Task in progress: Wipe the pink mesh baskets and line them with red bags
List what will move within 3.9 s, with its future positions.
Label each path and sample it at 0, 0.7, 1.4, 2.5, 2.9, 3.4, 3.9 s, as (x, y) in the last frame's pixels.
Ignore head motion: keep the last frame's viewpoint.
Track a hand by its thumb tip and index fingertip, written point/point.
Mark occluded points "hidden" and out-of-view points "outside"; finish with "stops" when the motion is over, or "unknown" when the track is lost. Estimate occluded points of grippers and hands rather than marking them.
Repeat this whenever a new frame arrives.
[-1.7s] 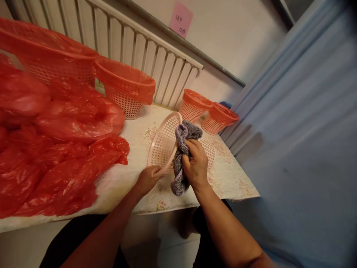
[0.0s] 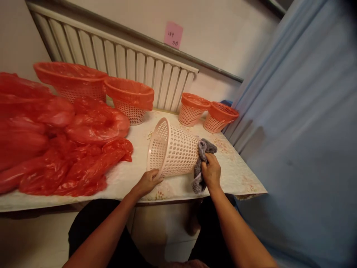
pink mesh basket without liner: (175, 150) (187, 162) stops
gray cleaning cloth: (201, 162) (202, 176) (216, 171) (194, 168) (217, 169) (189, 169) (188, 167)
left hand: (163, 179)/(163, 177) (179, 193)/(180, 189) (177, 189)/(177, 185) (177, 192)/(177, 188) (177, 189)/(177, 186) (182, 184)/(182, 182) (179, 187)/(179, 182)
right hand: (204, 163)/(201, 153) (204, 175)/(198, 163) (219, 168)/(216, 159) (199, 168)/(192, 156) (222, 165)/(218, 158) (193, 168)/(186, 155) (191, 167)/(184, 154)

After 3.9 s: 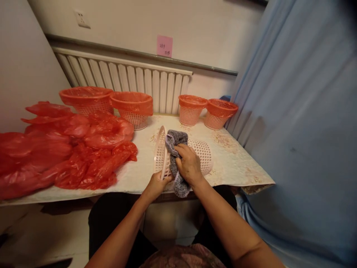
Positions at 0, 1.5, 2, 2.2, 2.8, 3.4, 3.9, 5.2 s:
gray cleaning cloth: (176, 157) (173, 156) (200, 159) (210, 163) (172, 158) (175, 160) (211, 164) (173, 161)
left hand: (172, 176)/(174, 173) (168, 177)/(170, 173) (169, 176)/(170, 171) (170, 177)/(171, 171) (168, 174)/(170, 173) (168, 178)/(170, 174) (170, 179)/(172, 174) (170, 181)/(169, 180)
right hand: (179, 157)/(173, 147) (174, 155)/(168, 146) (203, 158)/(199, 150) (214, 159)/(211, 152) (172, 158)/(166, 146) (178, 165)/(172, 153) (215, 159)/(212, 153) (176, 168)/(170, 156)

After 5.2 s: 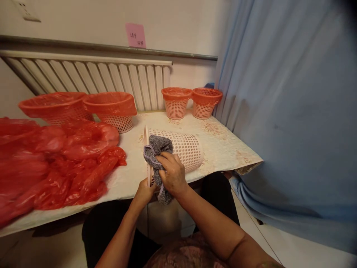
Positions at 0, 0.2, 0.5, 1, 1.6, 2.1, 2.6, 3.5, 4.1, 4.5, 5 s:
gray cleaning cloth: (158, 161) (163, 161) (194, 156) (176, 158) (161, 159) (199, 158) (178, 160) (184, 156) (192, 156) (157, 159) (167, 153)
left hand: (160, 181)/(160, 180) (160, 181)/(160, 177) (160, 181)/(161, 177) (161, 178)/(162, 173) (160, 179)/(162, 175) (160, 182)/(164, 176) (166, 182)/(170, 175) (164, 181)/(165, 177) (163, 179)/(164, 175) (159, 172)/(162, 170) (161, 175)/(162, 172)
right hand: (163, 168)/(155, 156) (169, 165)/(162, 155) (197, 155)/(193, 147) (178, 155)/(173, 146) (166, 162)/(158, 150) (203, 153)/(201, 147) (180, 156)/(174, 146) (187, 153)/(182, 144) (194, 152)/(190, 143) (160, 162)/(152, 150) (172, 154)/(165, 144)

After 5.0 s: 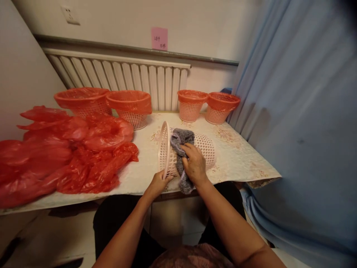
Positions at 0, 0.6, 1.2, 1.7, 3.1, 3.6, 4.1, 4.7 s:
pink mesh basket without liner: (185, 150) (178, 142) (173, 140) (173, 140) (171, 142) (172, 143) (169, 141) (168, 141)
gray cleaning cloth: (182, 155) (210, 152) (164, 141) (164, 140) (164, 142) (164, 143) (183, 143) (183, 146)
left hand: (173, 176)/(173, 173) (169, 166)/(170, 167) (164, 160)/(165, 162) stops
right hand: (186, 157)/(180, 146) (213, 147)/(211, 142) (167, 141)/(161, 131) (167, 141)/(161, 131) (167, 141)/(160, 132) (167, 146)/(160, 138) (186, 145)/(181, 138) (185, 143)/(180, 136)

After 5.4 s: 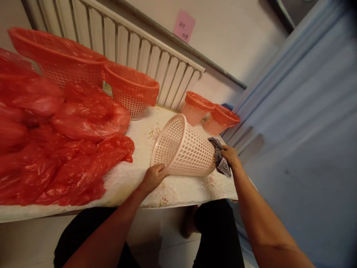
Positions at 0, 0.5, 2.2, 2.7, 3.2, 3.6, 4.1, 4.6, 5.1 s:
pink mesh basket without liner: (183, 148) (179, 147) (188, 159) (196, 164) (206, 172) (199, 169) (196, 166) (199, 168) (196, 166)
gray cleaning cloth: (197, 156) (192, 155) (197, 169) (222, 180) (211, 189) (211, 179) (225, 175) (205, 180) (225, 178)
left hand: (169, 172)/(165, 174) (170, 172)/(167, 172) (178, 189)/(174, 190) (187, 195)/(183, 198) (194, 199)/(191, 205) (189, 202)/(186, 195) (188, 199)/(186, 192) (186, 195)/(185, 191) (186, 204)/(185, 193)

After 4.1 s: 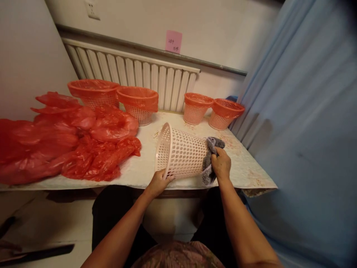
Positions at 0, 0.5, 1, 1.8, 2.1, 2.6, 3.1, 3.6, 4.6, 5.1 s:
gray cleaning cloth: (210, 159) (177, 157) (211, 161) (176, 155) (190, 161) (202, 164) (177, 161) (180, 152) (211, 162) (175, 160)
left hand: (174, 176)/(175, 173) (172, 173)/(173, 171) (171, 180)/(173, 174) (170, 168)/(170, 171) (172, 169)/(174, 168) (172, 168)/(175, 166) (172, 177)/(173, 174) (173, 187)/(173, 178) (176, 163)/(178, 160) (174, 177)/(177, 178)
right hand: (215, 155)/(211, 147) (178, 161)/(173, 147) (214, 158)/(211, 150) (177, 160)/(172, 147) (193, 166)/(189, 154) (205, 165)/(204, 155) (177, 169)/(173, 157) (179, 148)/(173, 140) (216, 157)/(214, 152) (177, 169)/(172, 158)

